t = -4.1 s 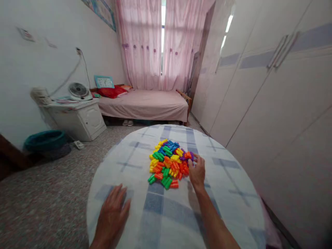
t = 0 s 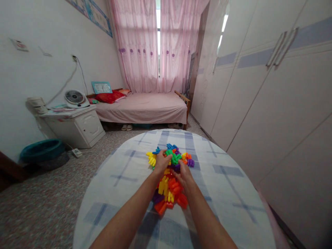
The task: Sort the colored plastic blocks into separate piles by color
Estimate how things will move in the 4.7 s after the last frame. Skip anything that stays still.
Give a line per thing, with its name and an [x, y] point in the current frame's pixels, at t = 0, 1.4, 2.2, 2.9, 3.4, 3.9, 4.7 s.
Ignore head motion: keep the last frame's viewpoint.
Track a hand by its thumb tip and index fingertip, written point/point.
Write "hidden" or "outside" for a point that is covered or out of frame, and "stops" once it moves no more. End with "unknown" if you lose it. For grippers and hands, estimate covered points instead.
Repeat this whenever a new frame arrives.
pile of colored plastic blocks: [169, 176] [165, 166] [168, 174] [166, 172] [166, 168] [167, 184] [169, 185]
left hand: [172, 154]/[168, 150] [163, 155]/[159, 145] [165, 165]/[162, 156] [151, 140]/[151, 139] [161, 143]/[164, 144] [163, 167]/[166, 154] [161, 211]/[152, 180]
right hand: [177, 159]/[175, 158] [172, 156]/[174, 150] [176, 157]/[178, 155] [185, 143]/[183, 142] [170, 144]/[168, 144] [172, 158]/[171, 152] [189, 185]/[193, 174]

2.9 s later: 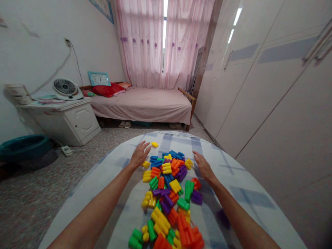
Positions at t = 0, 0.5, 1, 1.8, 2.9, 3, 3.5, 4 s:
pile of colored plastic blocks: [169, 194] [169, 188] [170, 217] [172, 217] [170, 214] [169, 211] [169, 218] [167, 205]
left hand: [150, 147]/[151, 145] [163, 152]/[167, 153] [166, 190]/[170, 170] outside/[149, 213] outside/[164, 226] outside/[164, 225] [166, 195]/[169, 182] [143, 175]/[146, 169]
right hand: [195, 156]/[191, 152] [175, 154]/[172, 152] [177, 178]/[176, 167] [203, 225]/[206, 203] outside/[186, 237] outside/[184, 231] [173, 198]/[177, 176] [200, 183]/[198, 175]

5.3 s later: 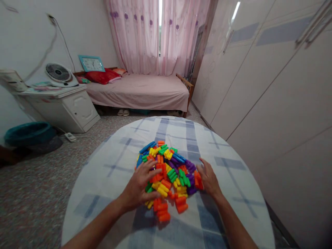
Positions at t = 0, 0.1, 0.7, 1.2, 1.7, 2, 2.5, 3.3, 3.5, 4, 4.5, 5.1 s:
pile of colored plastic blocks: [166, 174] [166, 176] [164, 175] [162, 175] [163, 172] [162, 170] [162, 171] [161, 171] [161, 171] [161, 171] [164, 174] [163, 167]
blue plastic block: hidden hidden [190, 156] [190, 156] [190, 156] [188, 153] [197, 166] [183, 189] [180, 193] [183, 190] [184, 179] hidden
blue plastic block: hidden hidden hidden hidden hidden hidden [192, 159] [174, 183] [171, 188] [165, 184] [153, 170] hidden
left hand: [160, 194]/[163, 172] [162, 226]/[166, 187] [155, 203]/[147, 178] [148, 195]/[144, 178] [185, 217]/[191, 211] [188, 198]/[185, 195] [186, 197]/[187, 193] [174, 187]/[173, 178] [175, 187]/[173, 182] [167, 182]/[168, 180] [157, 173]/[157, 165] [160, 192]/[156, 171]

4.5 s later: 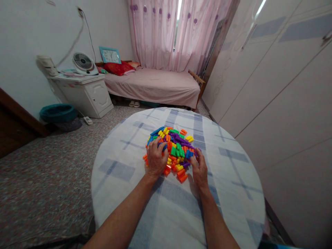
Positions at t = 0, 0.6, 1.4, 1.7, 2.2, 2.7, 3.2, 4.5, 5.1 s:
pile of colored plastic blocks: [172, 151] [171, 147] [169, 148] [167, 147] [165, 147] [165, 148] [164, 147] [166, 147] [167, 147]
left hand: [166, 149]/[166, 143] [167, 167]/[164, 149] [153, 136]/[155, 134] [146, 133]/[149, 132] [146, 134]/[151, 132] [146, 133]/[151, 133] [146, 134]/[150, 133] [151, 164]/[150, 151] [163, 168]/[167, 157]
right hand: [193, 158]/[197, 150] [173, 165]/[180, 150] [193, 144]/[193, 141] [192, 138]/[190, 136] [185, 128]/[182, 129] [182, 150]/[185, 139] [183, 157]/[181, 150] [188, 173]/[193, 160] [189, 159]/[189, 152]

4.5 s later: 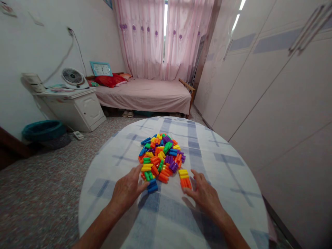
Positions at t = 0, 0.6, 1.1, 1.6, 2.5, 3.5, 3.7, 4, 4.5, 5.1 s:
left hand: [147, 179]/[144, 164] [160, 181]/[163, 168] [145, 143]/[145, 140] [170, 140]/[167, 135] [155, 136]/[153, 135] [145, 147]/[145, 144] [144, 151]/[145, 149] [142, 146]/[143, 145] [143, 147]/[147, 147] [142, 148]/[147, 148]
right hand: [186, 184]/[189, 169] [185, 168]/[185, 161] [193, 156]/[193, 152] [191, 158]/[191, 155] [190, 160]/[189, 156] [190, 160]/[188, 156] [190, 160]/[188, 156] [190, 160]/[188, 156] [186, 161]/[184, 155] [187, 161]/[186, 153]

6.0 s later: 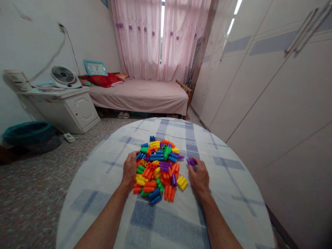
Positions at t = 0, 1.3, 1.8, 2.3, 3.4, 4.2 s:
purple plastic block: [191, 163] [207, 165] stops
purple plastic block: [180, 157] [179, 157] [200, 151] [198, 155] stops
purple plastic block: [164, 167] [164, 167] [164, 167] [164, 167] [207, 150] [207, 158]
right hand: [191, 165]/[191, 158] [182, 160]/[179, 156] [205, 155]/[204, 150] [204, 159]/[203, 154] [206, 152]/[205, 147] [173, 164]/[170, 159]

